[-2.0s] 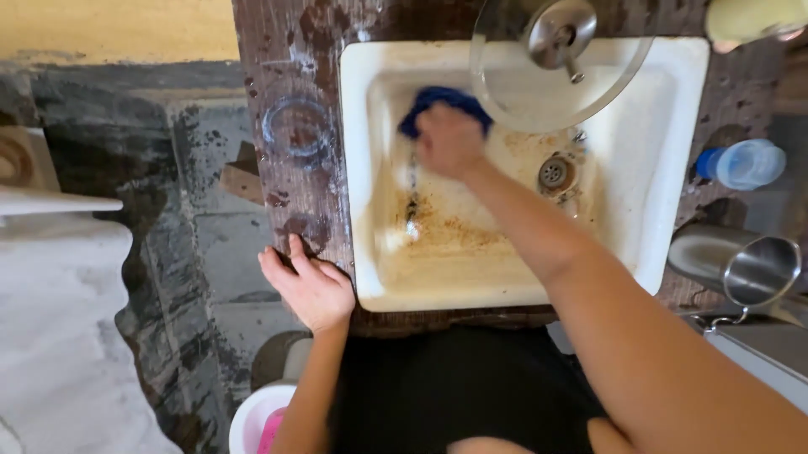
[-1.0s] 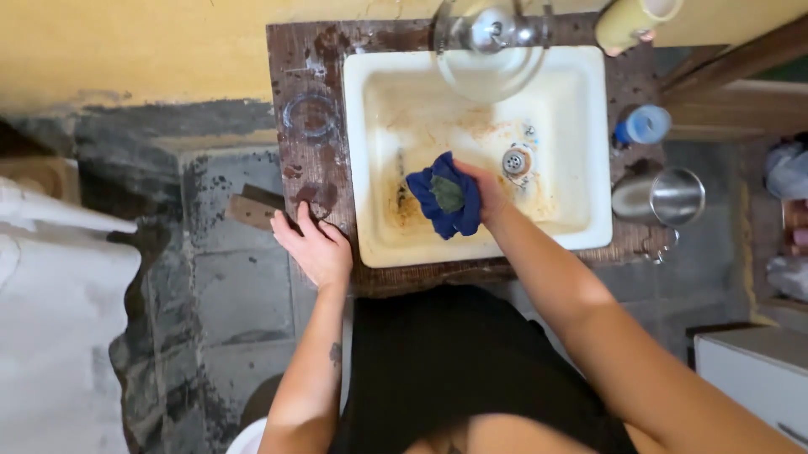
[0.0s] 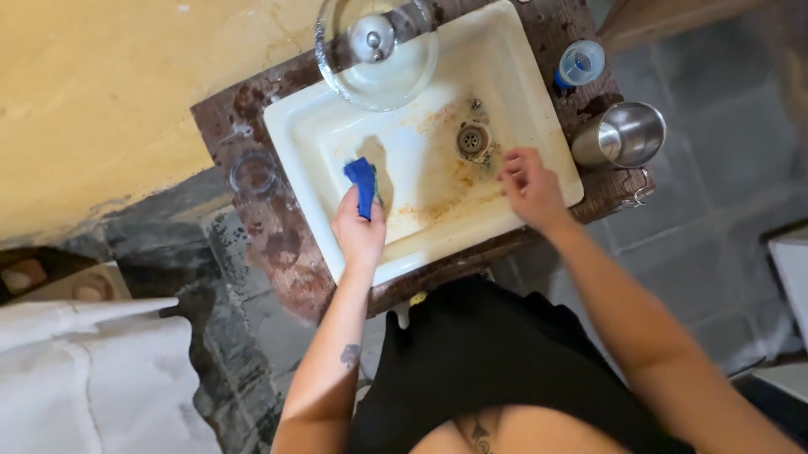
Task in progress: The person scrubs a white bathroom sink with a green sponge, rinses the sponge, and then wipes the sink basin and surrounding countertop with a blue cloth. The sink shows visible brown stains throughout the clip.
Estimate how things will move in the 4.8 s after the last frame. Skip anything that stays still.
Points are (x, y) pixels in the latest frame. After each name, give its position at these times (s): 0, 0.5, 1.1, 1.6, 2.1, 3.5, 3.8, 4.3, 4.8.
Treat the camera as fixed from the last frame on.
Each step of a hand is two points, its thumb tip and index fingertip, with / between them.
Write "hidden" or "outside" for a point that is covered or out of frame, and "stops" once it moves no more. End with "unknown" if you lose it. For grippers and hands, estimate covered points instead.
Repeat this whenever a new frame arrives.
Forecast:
blue cloth with green scouring sponge: (362, 184) (388, 169) (493, 149) (492, 143) (451, 190) (395, 132) (460, 102) (465, 97) (486, 184)
left hand: (381, 201)/(369, 182) (404, 191)/(396, 156) (495, 173)/(506, 148) (502, 169)/(507, 145) (449, 213)/(459, 204) (396, 146)/(401, 113) (462, 121)/(470, 90) (478, 122)/(481, 88) (488, 206)/(503, 191)
right hand: (498, 177)/(503, 159) (524, 179)/(525, 173) (528, 177)/(527, 174) stops

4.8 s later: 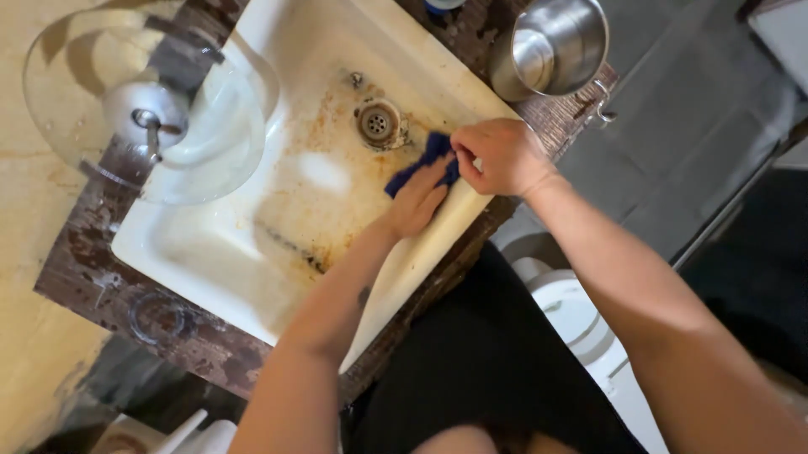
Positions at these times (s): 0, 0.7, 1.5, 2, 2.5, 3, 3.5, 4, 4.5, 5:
blue cloth with green scouring sponge: (425, 166) (475, 150) (354, 37) (358, 39) (287, 6) (244, 21) (421, 38) (474, 114) (432, 235) (341, 314)
left hand: (441, 190)/(448, 163) (478, 163)/(480, 146) (373, 41)/(336, 20) (413, 65)/(378, 26) (331, 32)/outside (294, 18)/outside (459, 65)/(457, 36) (516, 142)/(514, 124) (469, 260)/(471, 245) (323, 306)/(334, 290)
right hand: (459, 151)/(464, 153) (495, 136)/(500, 129) (501, 138)/(506, 142) (499, 141)/(507, 144) (510, 134)/(515, 135) (495, 138)/(501, 142) (495, 158)/(503, 158) (635, 128)/(660, 100) (639, 200)/(660, 176) (487, 285)/(484, 273)

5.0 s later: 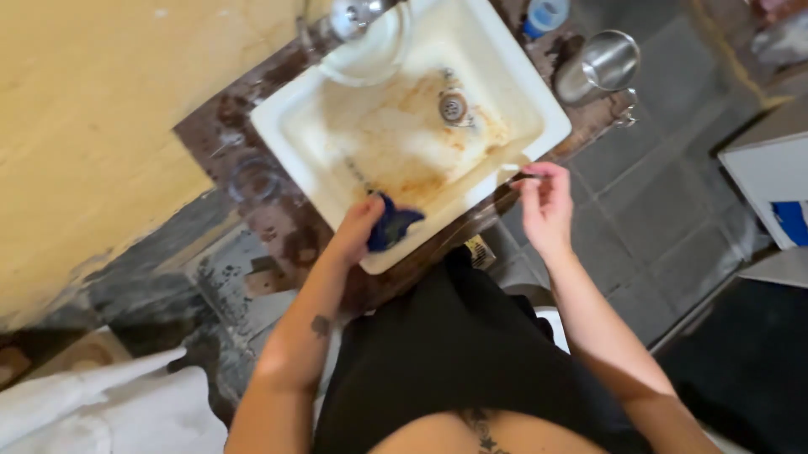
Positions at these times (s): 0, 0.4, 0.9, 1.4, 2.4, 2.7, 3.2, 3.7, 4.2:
blue cloth with green scouring sponge: (391, 223) (405, 193) (464, 118) (478, 105) (351, 133) (406, 148) (401, 131) (389, 112) (390, 64)
left hand: (383, 207)/(390, 206) (401, 184)/(393, 157) (373, 41)/(355, 11) (360, 11)/outside (396, 219)/(375, 204) (383, 219)/(370, 207) (380, 218)/(370, 209) (383, 219)/(374, 210) (379, 217)/(376, 214)
right hand: (530, 179)/(530, 170) (413, 184)/(407, 174) (477, 98)/(459, 100) (476, 95)/(468, 90) (362, 167)/(335, 153) (426, 168)/(399, 174) (421, 151)/(397, 157) (411, 133)/(378, 130) (396, 87)/(381, 79)

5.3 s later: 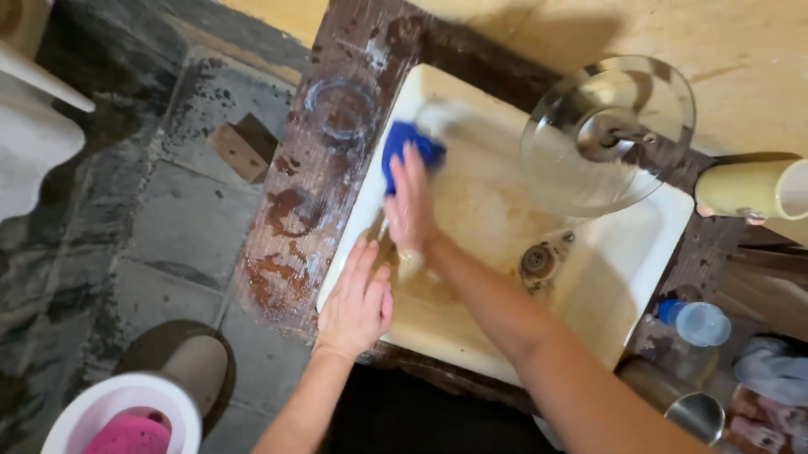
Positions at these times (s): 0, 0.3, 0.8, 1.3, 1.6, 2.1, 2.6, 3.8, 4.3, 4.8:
blue cloth with green scouring sponge: (409, 154) (422, 134) (494, 192) (481, 206) (437, 230) (474, 236) (473, 210) (428, 316) (401, 278) (535, 327)
left hand: (383, 284)/(388, 265) (387, 290)/(383, 267) (383, 286)/(383, 262) (380, 283)/(380, 261) (377, 284)/(379, 260) (379, 284)/(378, 259) (376, 284)/(376, 258) (102, 383)/(96, 382) (91, 383)/(90, 378) (386, 299)/(390, 281)
right hand: (393, 193)/(392, 158) (399, 171)/(410, 137) (484, 215)/(478, 182) (473, 238)/(457, 208) (435, 257)/(417, 233) (472, 265)/(452, 242) (462, 246)/(450, 219) (424, 332)/(417, 345) (379, 294)/(383, 291) (514, 340)/(513, 328)

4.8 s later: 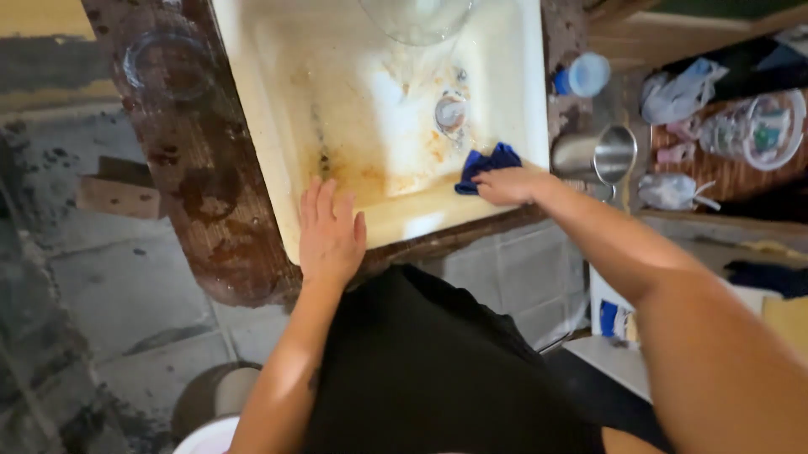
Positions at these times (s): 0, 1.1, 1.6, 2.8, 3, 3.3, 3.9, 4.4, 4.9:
blue cloth with green scouring sponge: (487, 168) (325, 71) (383, 108) (437, 33) (320, 16) (325, 33) (507, 9) (531, 19) outside
left hand: (359, 213)/(351, 195) (363, 209)/(360, 189) (365, 210)/(360, 190) (367, 136)/(347, 97) (367, 135)/(348, 98) (364, 135)/(346, 93) (367, 125)/(348, 88) (363, 133)/(342, 92) (359, 136)/(343, 91)
right hand: (477, 187)/(473, 182) (315, 114)/(287, 85) (376, 154)/(352, 131) (395, 69)/(406, 62) (312, 54)/(304, 32) (327, 62)/(307, 39) (480, 25)/outside (487, 33)/(533, 0) (479, 6)/outside

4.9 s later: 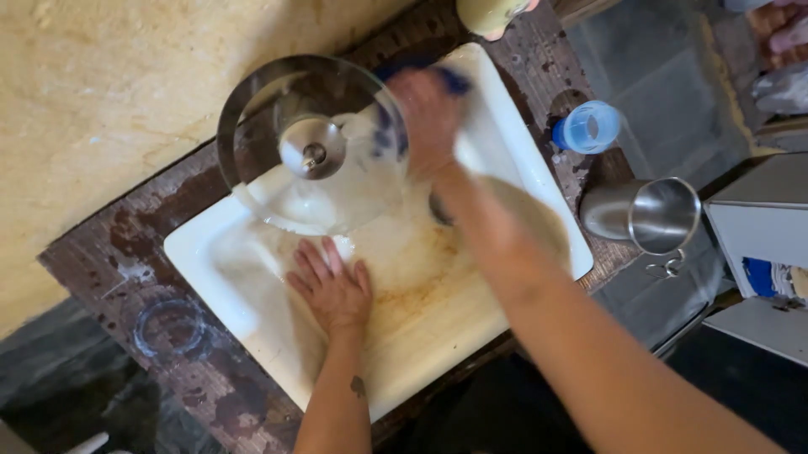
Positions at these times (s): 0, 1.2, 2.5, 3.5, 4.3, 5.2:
blue cloth with green scouring sponge: (419, 91) (340, 185) (407, 320) (353, 315) (418, 168) (252, 241)
left hand: (360, 266)/(326, 241) (363, 263)/(335, 239) (369, 276)/(357, 250) (362, 364)/(346, 365) (348, 370)/(337, 379) (347, 362)/(340, 369)
right hand: (420, 114)/(420, 68) (371, 203)/(355, 190) (409, 334)/(399, 327) (367, 356)/(345, 350) (406, 183)/(390, 178) (264, 248)/(236, 250)

